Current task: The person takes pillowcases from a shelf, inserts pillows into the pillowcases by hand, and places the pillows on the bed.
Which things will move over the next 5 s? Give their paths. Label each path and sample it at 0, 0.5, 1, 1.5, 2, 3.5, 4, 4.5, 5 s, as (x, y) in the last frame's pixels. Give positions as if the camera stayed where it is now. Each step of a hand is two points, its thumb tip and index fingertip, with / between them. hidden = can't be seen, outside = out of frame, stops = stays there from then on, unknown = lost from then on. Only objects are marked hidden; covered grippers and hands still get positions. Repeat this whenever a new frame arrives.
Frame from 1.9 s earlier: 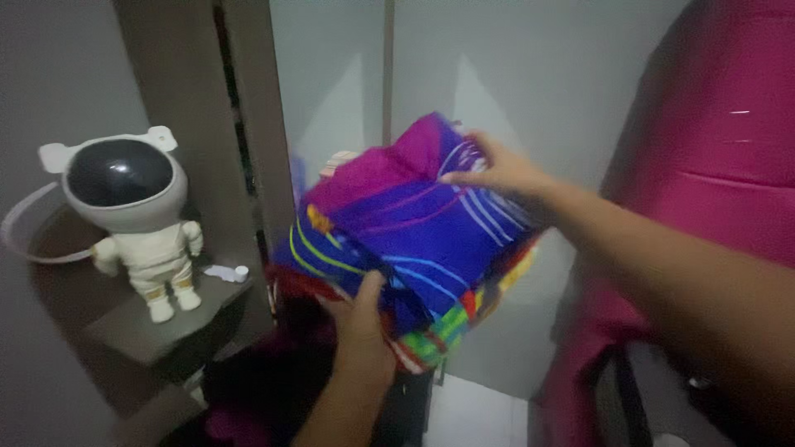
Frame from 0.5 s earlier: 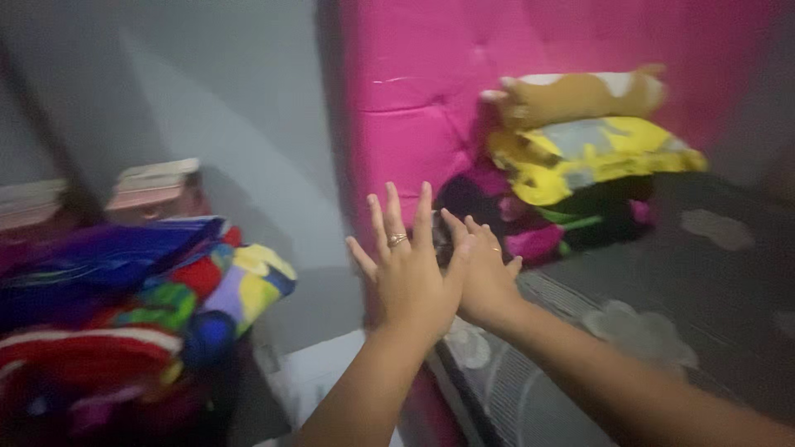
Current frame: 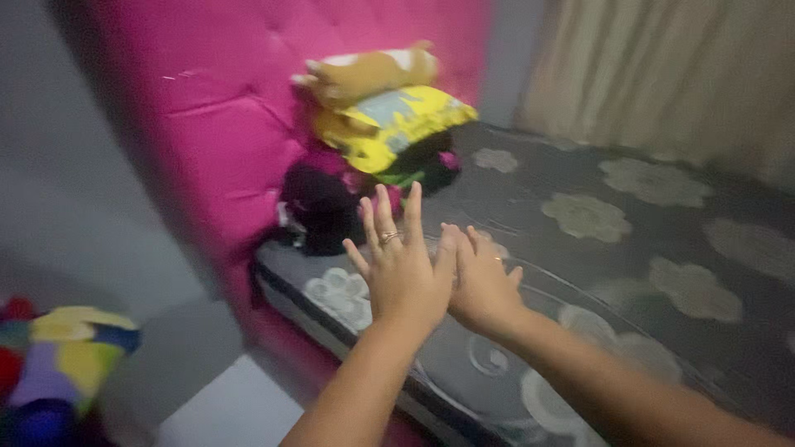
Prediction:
left hand: (454, 237)/(414, 186) (707, 319)/(659, 252) outside outside outside (741, 401)/(698, 366) outside outside outside
right hand: (428, 283)/(451, 227) (638, 364)/(679, 302) outside outside outside (728, 332)/(704, 325) outside outside outside

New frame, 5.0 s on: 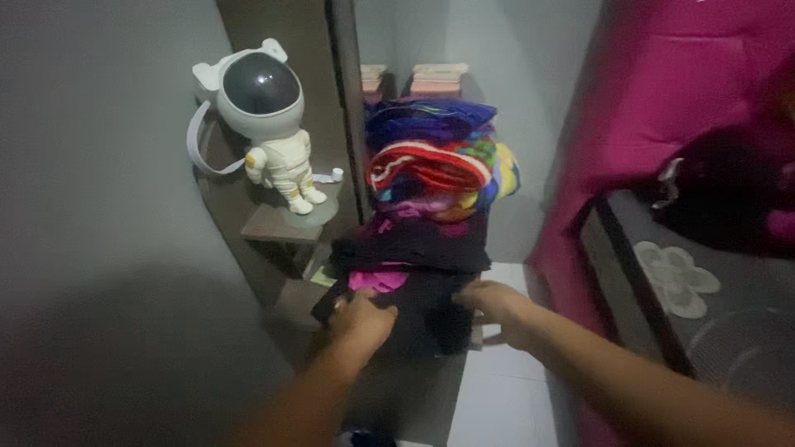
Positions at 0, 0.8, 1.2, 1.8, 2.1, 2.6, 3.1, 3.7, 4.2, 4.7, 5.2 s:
black pillowcase with pink flowers: (416, 246) (390, 252) (393, 239) (401, 256) (409, 226) (439, 217) (757, 248) outside outside outside hidden
left hand: (394, 310)/(368, 293) (313, 315)/(304, 330) (376, 257)/(354, 280) (409, 245)/(406, 257) (429, 209)/(411, 222) (480, 176)/(477, 186) outside/(758, 214) outside outside outside unknown
right hand: (459, 300)/(461, 295) (439, 281)/(467, 253) (443, 229)/(437, 231) (451, 177)/(439, 197) (454, 196)/(444, 218) (508, 180)/(499, 176) (790, 255)/(758, 226) unknown

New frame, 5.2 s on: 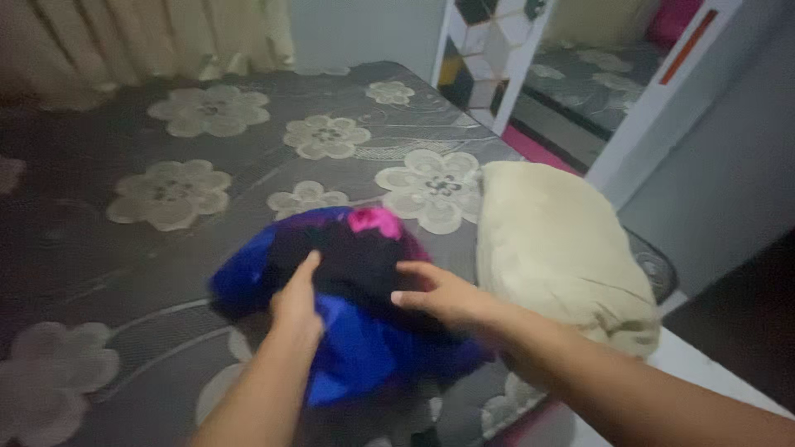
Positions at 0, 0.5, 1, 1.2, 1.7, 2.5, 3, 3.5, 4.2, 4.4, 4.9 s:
blue pillow: (348, 323) (228, 296) (68, 296) (76, 332) (145, 354) stops
black pillowcase with pink flowers: (348, 261) (197, 203) outside outside (32, 266) outside outside outside (17, 280) outside outside
left hand: (317, 257)/(312, 262) (158, 181)/(157, 187) outside outside outside outside outside outside outside outside outside
right hand: (396, 298)/(396, 274) (211, 282)/(243, 216) (27, 257)/(51, 169) (28, 237)/(24, 219) (26, 245)/(36, 244) outside (14, 98)/(46, 99) outside (16, 173)/(15, 187) (64, 193)/(61, 161) (39, 145)/(43, 148)

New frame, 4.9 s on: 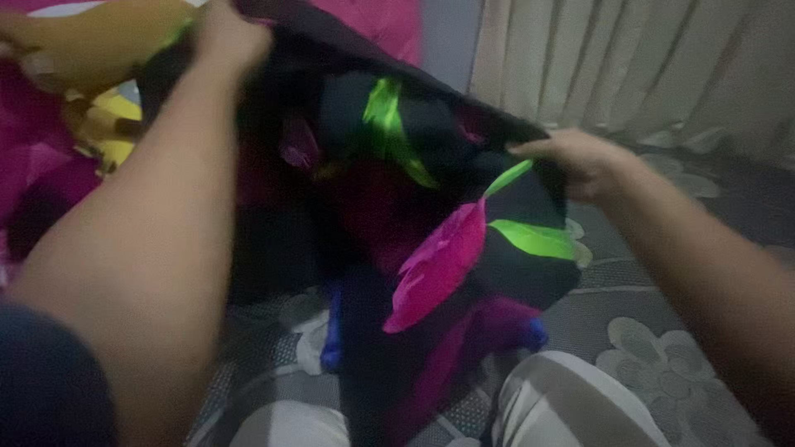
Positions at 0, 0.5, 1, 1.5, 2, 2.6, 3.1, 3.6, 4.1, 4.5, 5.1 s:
blue pillow: (429, 325) (429, 325) (429, 325) (470, 255) (464, 219) (559, 254) (566, 283) (563, 280) (549, 301) (521, 307) (489, 309)
black pillowcase with pink flowers: (397, 211) (418, 314) (378, 306) (363, 305) (394, 306) (373, 273) (397, 306) (377, 260) (393, 341) (376, 275) (339, 347)
left hand: (269, 35)/(239, 4) (437, 283)/(432, 272) (453, 271)/(427, 256) (441, 320)/(434, 278) (377, 303)/(377, 296) (335, 206)/(329, 181) (388, 230)/(394, 199) (362, 101)/(373, 80) (386, 212)/(400, 191) (472, 261)/(479, 250) (340, 298)/(321, 267)
right hand: (516, 153)/(514, 154) (521, 277)/(533, 288) (454, 317)/(449, 307) (500, 301)/(498, 325) (509, 248)/(507, 258) (643, 159)/(631, 179) (584, 370)/(555, 304) (558, 290)/(577, 278) (489, 201)/(511, 196) (459, 272)/(443, 263) (494, 384)/(493, 306)

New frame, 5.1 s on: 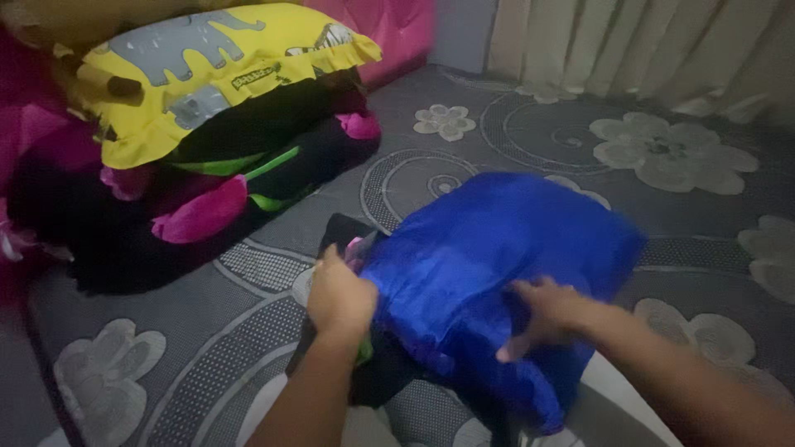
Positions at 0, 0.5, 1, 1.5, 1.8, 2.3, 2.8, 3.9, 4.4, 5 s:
blue pillow: (503, 286) (498, 255) (512, 268) (520, 273) (520, 284) (474, 266) (469, 268) (468, 264) (456, 218) (475, 232)
black pillowcase with pink flowers: (354, 323) (358, 314) (358, 252) (440, 170) (445, 174) (362, 360) (369, 358) (346, 338) (464, 322) (488, 340)
left hand: (355, 274)/(335, 242) (301, 194)/(308, 196) (459, 204)/(447, 197) (440, 215)/(454, 190) (446, 280)/(451, 250) (379, 284)/(408, 276) (357, 280)/(352, 272) (410, 313)/(406, 299) (445, 267)/(422, 262) (412, 342)/(409, 312)
right hand: (512, 361)/(510, 283) (520, 248)/(540, 228) (445, 242)/(439, 224) (494, 166)/(487, 162) (491, 195)/(482, 162) (413, 337)/(393, 305) (417, 334)/(449, 291) (435, 301)/(407, 329) (508, 220)/(518, 223) (502, 248)/(517, 241)

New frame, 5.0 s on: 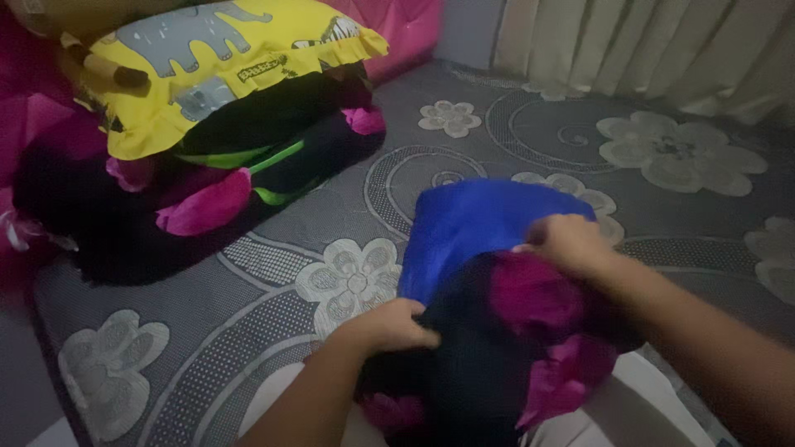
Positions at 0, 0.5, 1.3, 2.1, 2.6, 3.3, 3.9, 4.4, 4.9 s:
blue pillow: (491, 236) (499, 240) (450, 201) (509, 218) (496, 206) (513, 192) (514, 218) (507, 238) hidden
black pillowcase with pink flowers: (503, 348) (510, 347) (518, 294) (529, 339) (523, 326) (526, 318) (534, 339) (543, 362) (572, 224)
left hand: (425, 349)/(421, 318) (419, 350)/(420, 365) (443, 221)/(474, 228) (427, 266)/(445, 277) (444, 238)/(464, 246) (427, 262)/(443, 270) (429, 260)/(436, 270) (480, 293)/(476, 295) (436, 249)/(431, 251)
right hand: (518, 254)/(533, 246) (607, 278)/(638, 272) (582, 178)/(581, 171) (642, 247)/(621, 275) (627, 221)/(609, 246) (620, 245)/(611, 253) (603, 235)/(599, 258) (659, 320)/(647, 338) (632, 218)/(614, 230)

